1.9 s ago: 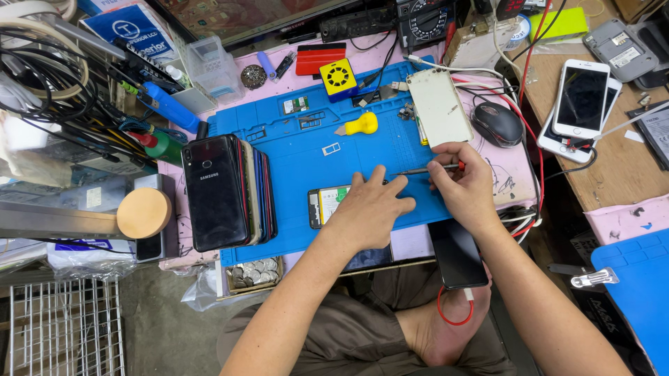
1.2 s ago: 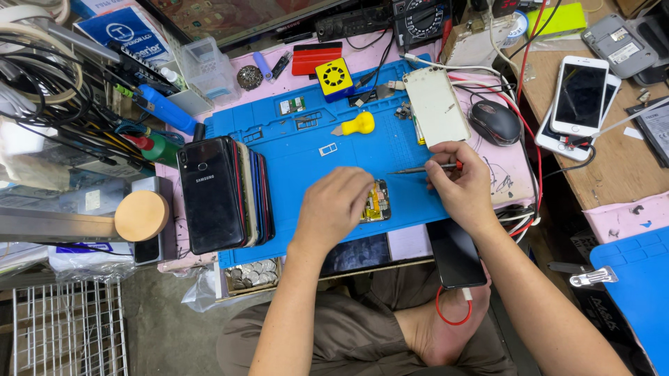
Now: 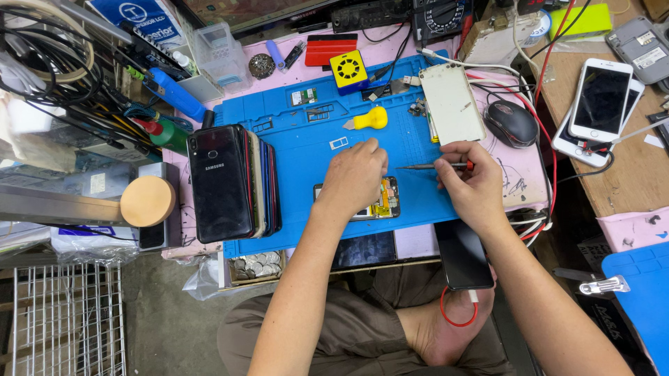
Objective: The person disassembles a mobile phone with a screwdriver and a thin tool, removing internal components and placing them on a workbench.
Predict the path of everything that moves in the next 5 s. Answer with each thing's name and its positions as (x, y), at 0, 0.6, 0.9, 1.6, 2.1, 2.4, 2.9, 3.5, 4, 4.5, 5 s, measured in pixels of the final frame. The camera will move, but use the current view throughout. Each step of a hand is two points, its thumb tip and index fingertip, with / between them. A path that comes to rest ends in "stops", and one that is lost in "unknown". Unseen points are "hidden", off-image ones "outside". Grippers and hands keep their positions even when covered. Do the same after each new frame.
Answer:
red-capped precision screwdriver: (435, 166) (445, 155) (449, 153) (446, 171) (444, 163) (439, 161) (445, 157) (444, 157) (444, 160) stops
left hand: (381, 171)/(378, 172) (392, 160)/(384, 162) (398, 165)/(393, 163) (374, 188)/(376, 186) (380, 230)/(388, 223) (384, 225)/(387, 216) (391, 159)/(385, 159) (382, 166)/(379, 155) (377, 223)/(360, 184) (379, 229)/(363, 192) (378, 230)/(362, 190)
right hand: (438, 163)/(443, 150) (446, 154)/(451, 144) (455, 151)/(462, 142) (452, 160)/(458, 148) (447, 160)/(455, 147) (443, 159)/(447, 150) (450, 153)/(456, 145) (450, 156)/(456, 144) stops

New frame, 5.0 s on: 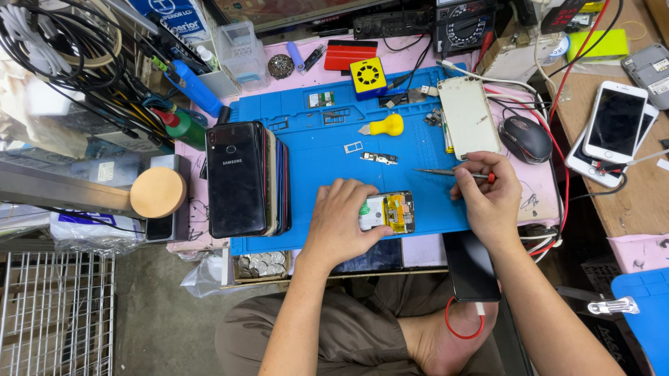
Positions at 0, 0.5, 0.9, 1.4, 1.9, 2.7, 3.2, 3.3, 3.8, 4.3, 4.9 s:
red-capped precision screwdriver: (455, 173) (455, 174) (454, 175) (456, 173) (424, 181) (411, 179) (392, 186) (392, 185) (391, 181) (390, 177) (398, 171)
left hand: (389, 236)/(375, 195) (389, 235)/(376, 197) (390, 237)/(376, 195) (394, 242)/(387, 198) (393, 243)/(388, 209) (391, 242)/(388, 210) (391, 242)/(389, 210) (391, 242)/(389, 210) (385, 240)/(360, 218) (385, 238)/(363, 216) (367, 214)/(361, 205)
right hand: (460, 171)/(469, 157) (460, 172)/(469, 158) (460, 173)/(469, 159) (461, 173)/(494, 149) (425, 179)/(436, 153) (413, 176)/(421, 156) (382, 193)/(393, 180) (378, 193)/(387, 182) (378, 185)/(381, 170) (396, 176)/(374, 165) (390, 185)/(387, 166)

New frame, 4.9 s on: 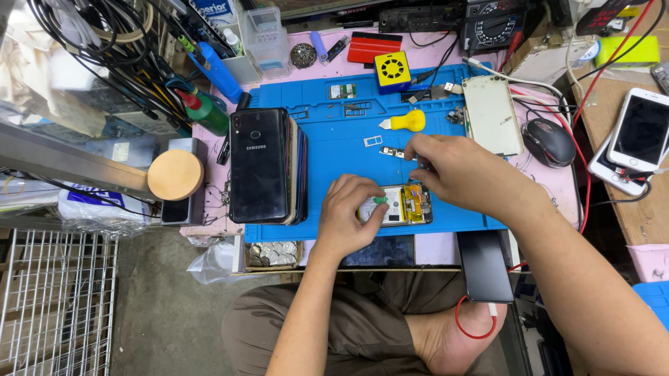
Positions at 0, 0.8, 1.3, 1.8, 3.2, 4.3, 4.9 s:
red-capped precision screwdriver: (422, 164) (436, 190) (429, 190) (429, 191) (420, 202) (415, 202) hidden
left hand: (385, 206)/(380, 196) (400, 192)/(399, 188) stops
right hand: (413, 177)/(412, 158) (430, 199)/(424, 182) (419, 199)/(416, 184) (419, 198)/(414, 185) (421, 211)/(405, 202) (419, 208)/(397, 196) (411, 199)/(406, 187)

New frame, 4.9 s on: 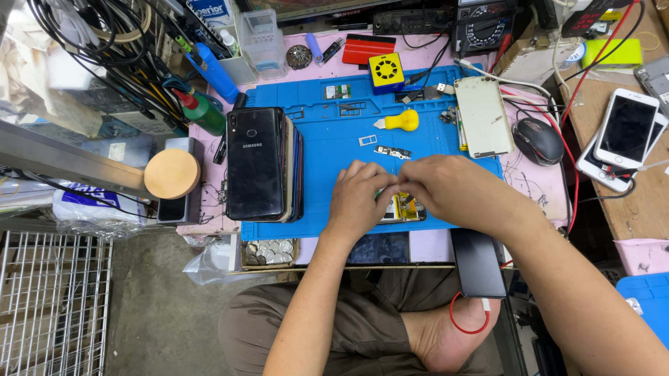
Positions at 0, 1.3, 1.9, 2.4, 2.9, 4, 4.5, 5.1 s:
red-capped precision screwdriver: hidden (437, 194) (427, 200) (419, 207) hidden hidden hidden hidden
left hand: (395, 190)/(394, 183) (390, 213)/(399, 205) stops
right hand: (407, 195)/(401, 183) (429, 206)/(421, 188) (418, 209)/(412, 195) (415, 217)/(404, 204) (410, 224)/(394, 207) (407, 219)/(391, 203) (423, 221)/(383, 202) (405, 214)/(400, 200)

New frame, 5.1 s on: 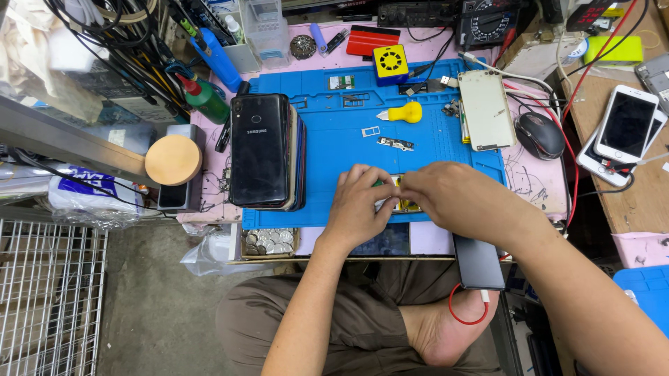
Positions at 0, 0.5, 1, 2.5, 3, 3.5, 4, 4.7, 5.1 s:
right hand: (410, 205)/(404, 191) (420, 202)/(424, 194) (422, 205)/(428, 199) (406, 218)/(414, 197) (422, 215)/(408, 205) (422, 214)/(408, 200) (416, 219)/(405, 197) (428, 210)/(402, 197) (427, 215)/(410, 195)

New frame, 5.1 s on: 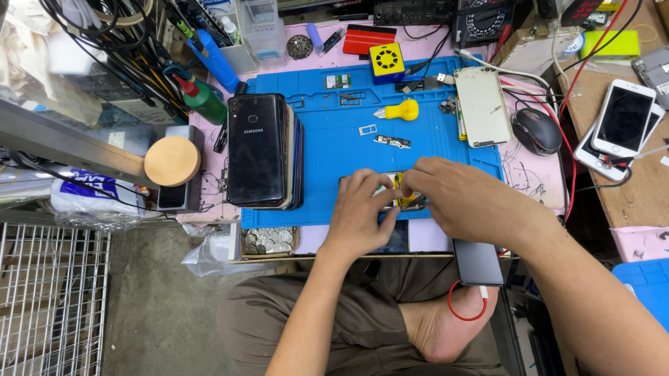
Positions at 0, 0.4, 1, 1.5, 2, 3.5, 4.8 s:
red-capped precision screwdriver: hidden (421, 198) (465, 155) (460, 156) stops
left hand: (395, 211)/(398, 199) (407, 214)/(403, 207) (404, 174)/(395, 173) (390, 195)/(388, 189) (404, 212)/(403, 205) (392, 148)/(390, 146) (404, 206)/(401, 196)
right hand: (424, 213)/(406, 193) (426, 205)/(415, 193) (465, 152)/(472, 148) (459, 157)/(465, 154) stops

